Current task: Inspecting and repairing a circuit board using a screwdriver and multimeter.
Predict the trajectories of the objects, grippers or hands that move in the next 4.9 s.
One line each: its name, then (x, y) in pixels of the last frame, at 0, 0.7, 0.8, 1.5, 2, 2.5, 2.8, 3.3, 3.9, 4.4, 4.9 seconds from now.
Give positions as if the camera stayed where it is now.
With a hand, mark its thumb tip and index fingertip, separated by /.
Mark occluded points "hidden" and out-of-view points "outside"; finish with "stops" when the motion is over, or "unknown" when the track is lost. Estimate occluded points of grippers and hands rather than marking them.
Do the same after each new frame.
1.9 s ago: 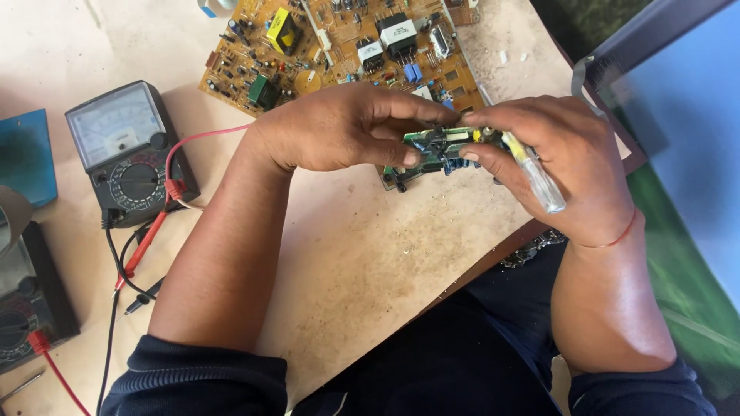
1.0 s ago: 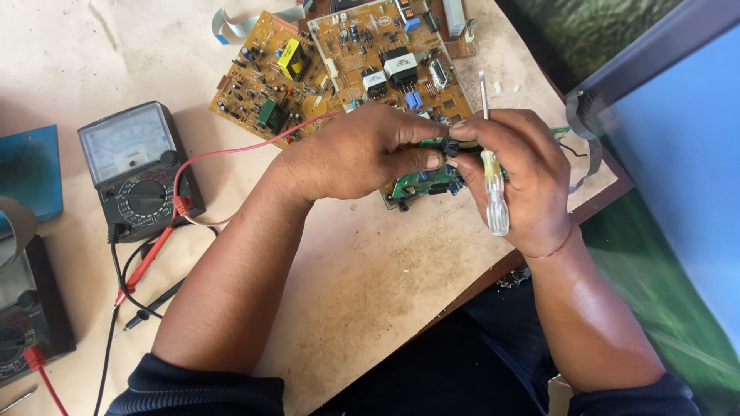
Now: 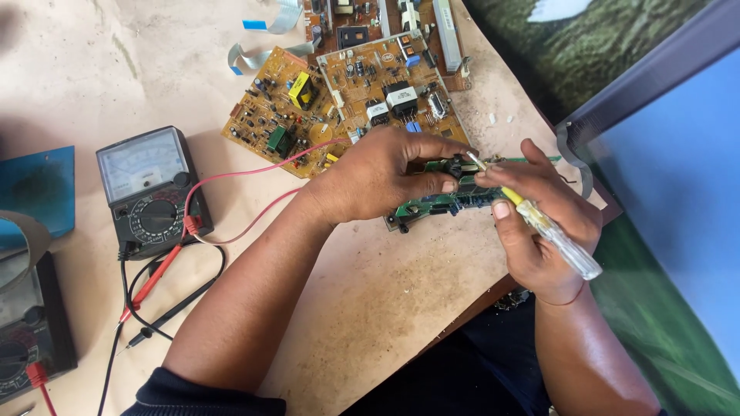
green circuit board with ribbon cable: (476, 188) (465, 185) (465, 186) (468, 186) (461, 188) (452, 188) (458, 188) (457, 186) (446, 186) (452, 187) (462, 178)
screwdriver with clear and yellow handle: (536, 217) (515, 222) (516, 218) (535, 199) (527, 200) (508, 215) (525, 190) (523, 185) (496, 202) (502, 186) (536, 135)
small black connector: (456, 168) (457, 160) (458, 156) (454, 154) (449, 155) (446, 156) (444, 157) (445, 155) (441, 151) (443, 150) (444, 156)
left hand: (448, 189)/(467, 158) (441, 178)/(463, 152) (452, 176)/(467, 150) (450, 172)/(466, 144) (442, 172)/(470, 118) (427, 174)/(475, 107) (423, 172)/(472, 108) (433, 168)/(460, 138) (427, 165)/(454, 129) (432, 162)/(453, 128) (433, 167)/(457, 136)
right hand: (496, 199)/(494, 174) (473, 196)/(477, 177) (477, 184)/(476, 166) (487, 180)/(488, 167) (482, 178)/(474, 165) (465, 185)/(465, 171) (473, 177)/(473, 160) (474, 171)/(473, 156) (458, 172)/(456, 162) (460, 168)/(462, 152) (478, 153)/(469, 134)

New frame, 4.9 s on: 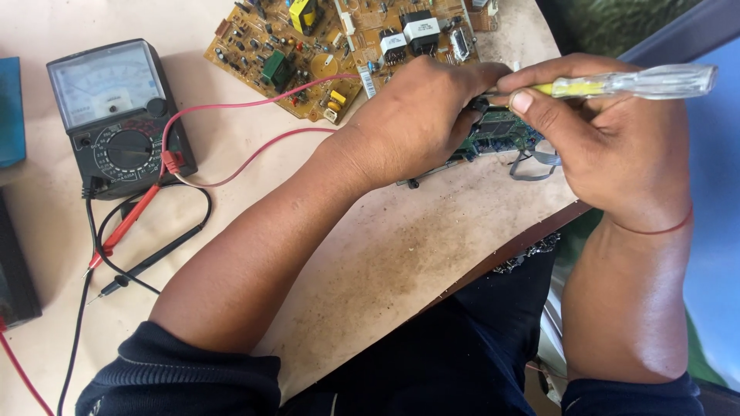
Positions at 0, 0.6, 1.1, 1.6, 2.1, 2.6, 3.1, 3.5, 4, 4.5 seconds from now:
green circuit board with ribbon cable: (495, 132) (475, 134) (498, 126) (502, 140) (504, 163) (488, 188) stops
screwdriver with clear and yellow handle: (595, 86) (542, 146) (584, 157) (619, 163) (597, 224) (561, 183) (545, 183) (543, 181) (546, 183) (553, 164)
small black connector: (478, 105) hidden hidden (480, 81) (473, 80) (467, 106) stops
left hand: (462, 118)/(497, 81) (452, 108)/(488, 65) (454, 118)/(486, 56) (478, 104)/(484, 72) (465, 106)/(498, 68) (452, 121)/(482, 102) (446, 121)/(477, 102) (446, 122)/(475, 104) (448, 121)/(476, 105) (455, 118)/(476, 100)
right hand: (520, 103)/(513, 79) (491, 116)/(506, 102) (531, 121)/(544, 101) (555, 134)/(591, 121) (554, 209)/(563, 164) (518, 174)/(544, 140) (497, 183)/(520, 145) (497, 181)/(521, 143) (503, 179)/(519, 143) (529, 165)/(523, 127)

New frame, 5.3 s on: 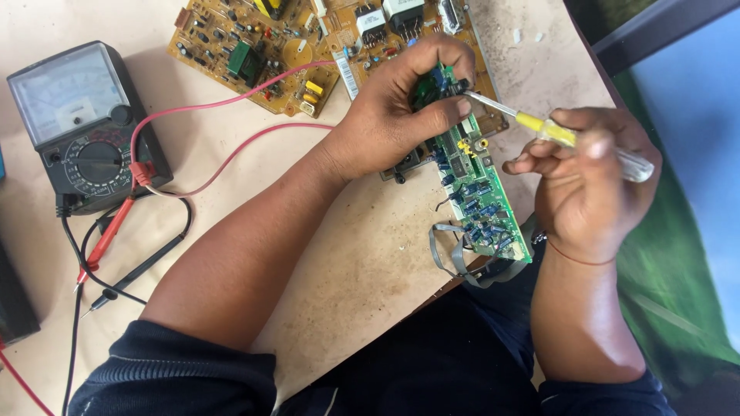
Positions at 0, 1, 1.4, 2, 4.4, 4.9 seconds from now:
green circuit board with ribbon cable: (474, 171) (473, 168) (474, 167) (467, 165) (385, 134) (414, 225)
screwdriver with clear and yellow handle: (557, 133) (505, 134) (500, 133) (489, 131) (458, 153) (565, 144)
small black connector: (460, 87) (462, 89) (462, 89) (457, 87) hidden (502, 147)
left hand: (464, 113)/(465, 88) (467, 115)/(470, 88) (467, 113)/(466, 90) (462, 113)/(462, 89) (355, 40)/(353, 26) (447, 173)/(485, 118)
right hand: (591, 138)/(580, 117) (511, 151)/(511, 123) (504, 149)/(504, 121) (495, 149)/(492, 122) (436, 160)/(441, 148) (519, 165)/(512, 132)

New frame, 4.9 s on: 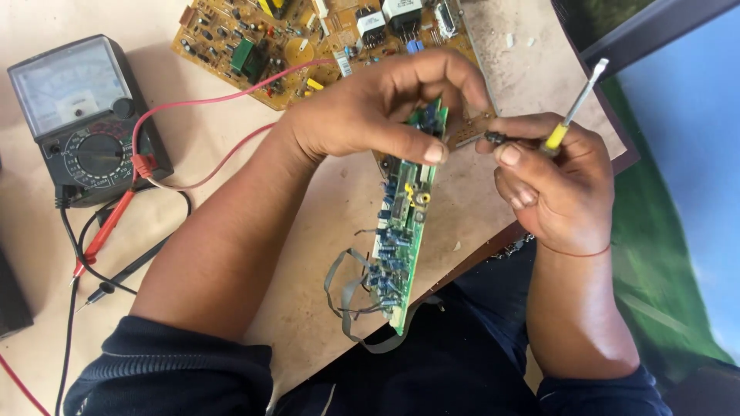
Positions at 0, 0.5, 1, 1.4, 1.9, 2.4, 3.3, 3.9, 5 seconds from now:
green circuit board with ribbon cable: (405, 217) (398, 216) (409, 219) (411, 219) (409, 218) (413, 211) (413, 246) (405, 237) (401, 232)
screwdriver with clear and yellow handle: (557, 135) (525, 175) (521, 192) (504, 192) (499, 183) (534, 186) (512, 196) (503, 193) (503, 193)
small black connector: (495, 139) (465, 153) (460, 165) (455, 160) (453, 156) (431, 131) (461, 182) hidden hidden
left hand: (438, 164)/(476, 109) (448, 68)/(482, 125) (478, 92)/(489, 122) (490, 99)/(474, 132) (495, 96)/(458, 128) (447, 47)/(473, 98) (479, 154)/(509, 136) (457, 159)/(460, 151) (450, 150)/(455, 151)
right hand: (512, 157)/(505, 124) (468, 168)/(478, 140) (465, 178)/(473, 154) (466, 173)/(466, 150) (463, 170)/(469, 151) (476, 182)/(491, 149) (463, 207)/(485, 170) (459, 202)/(481, 150) (453, 196)/(469, 156)

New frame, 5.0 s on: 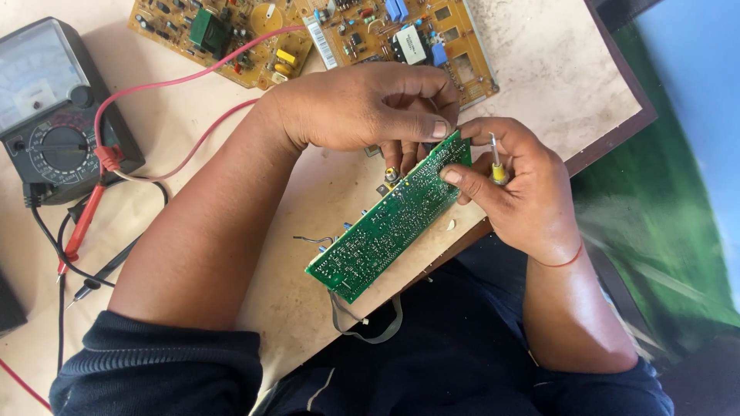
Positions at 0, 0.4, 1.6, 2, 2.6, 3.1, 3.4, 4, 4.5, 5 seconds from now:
green circuit board with ribbon cable: (391, 220) (394, 219) (541, 171) (544, 168) (552, 151) (546, 148) (546, 150) (546, 151) (549, 155) (542, 151)
screwdriver with clear and yellow handle: (498, 173) (503, 178) (645, 144) (703, 130) (678, 118) (663, 117) (665, 118) (696, 134) (703, 144) (679, 125)
left hand: (437, 129)/(444, 130) (443, 132)/(443, 141) (481, 55)/(477, 64) (492, 67)/(471, 88) (481, 78)/(492, 67) (482, 71)/(482, 72) (484, 73)/(486, 72) (476, 80)/(486, 64) (473, 82)/(485, 65) (480, 81)/(478, 80)
right hand: (445, 178)/(461, 134) (454, 193)/(474, 119) (541, 247)/(591, 143) (693, 185)/(664, 134) (692, 165)/(646, 98) (677, 158)/(607, 96) (677, 159)/(604, 96) (666, 176)/(625, 83) (656, 196)/(636, 84) (681, 160)/(623, 107)

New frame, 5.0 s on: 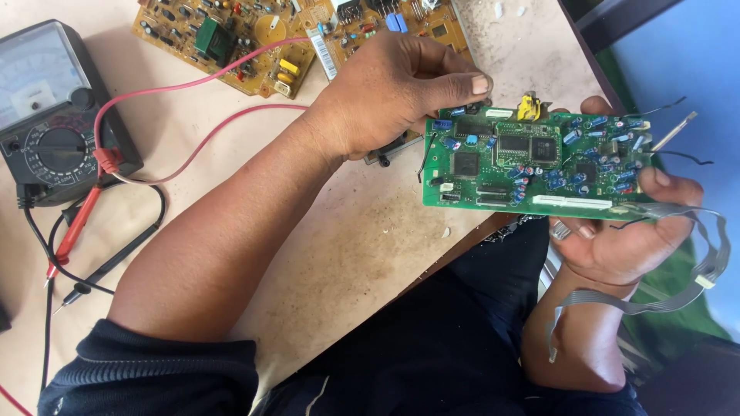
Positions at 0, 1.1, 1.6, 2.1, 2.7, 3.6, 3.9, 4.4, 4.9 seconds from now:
green circuit board with ribbon cable: (536, 162) (536, 160) (549, 165) (512, 167) (442, 194) (426, 204) (428, 204) (429, 210) (426, 210)
screwdriver with clear and yellow handle: (664, 141) (662, 143) (692, 158) (618, 184) (549, 207) (570, 189) (638, 200) (584, 194) (584, 192)
small black connector: (475, 105) (476, 105) (482, 89) (489, 71) (488, 120) (484, 129) (483, 131) (482, 139) (481, 138)
left hand: (479, 92)/(475, 91) (483, 90)/(479, 91) (479, 94)/(492, 76) (479, 77)/(511, 54) (476, 119)/(507, 123) (472, 138)/(487, 121) (470, 142)/(483, 125) (468, 151)/(486, 134) (467, 153)/(485, 136)
right hand: (665, 174)/(613, 122) (661, 175)/(614, 114) (628, 209)/(648, 181) (490, 279)/(580, 194) (487, 196)/(541, 125) (595, 182)/(601, 120) (600, 212)/(606, 131) (509, 169)/(539, 160) (507, 162)/(538, 160)

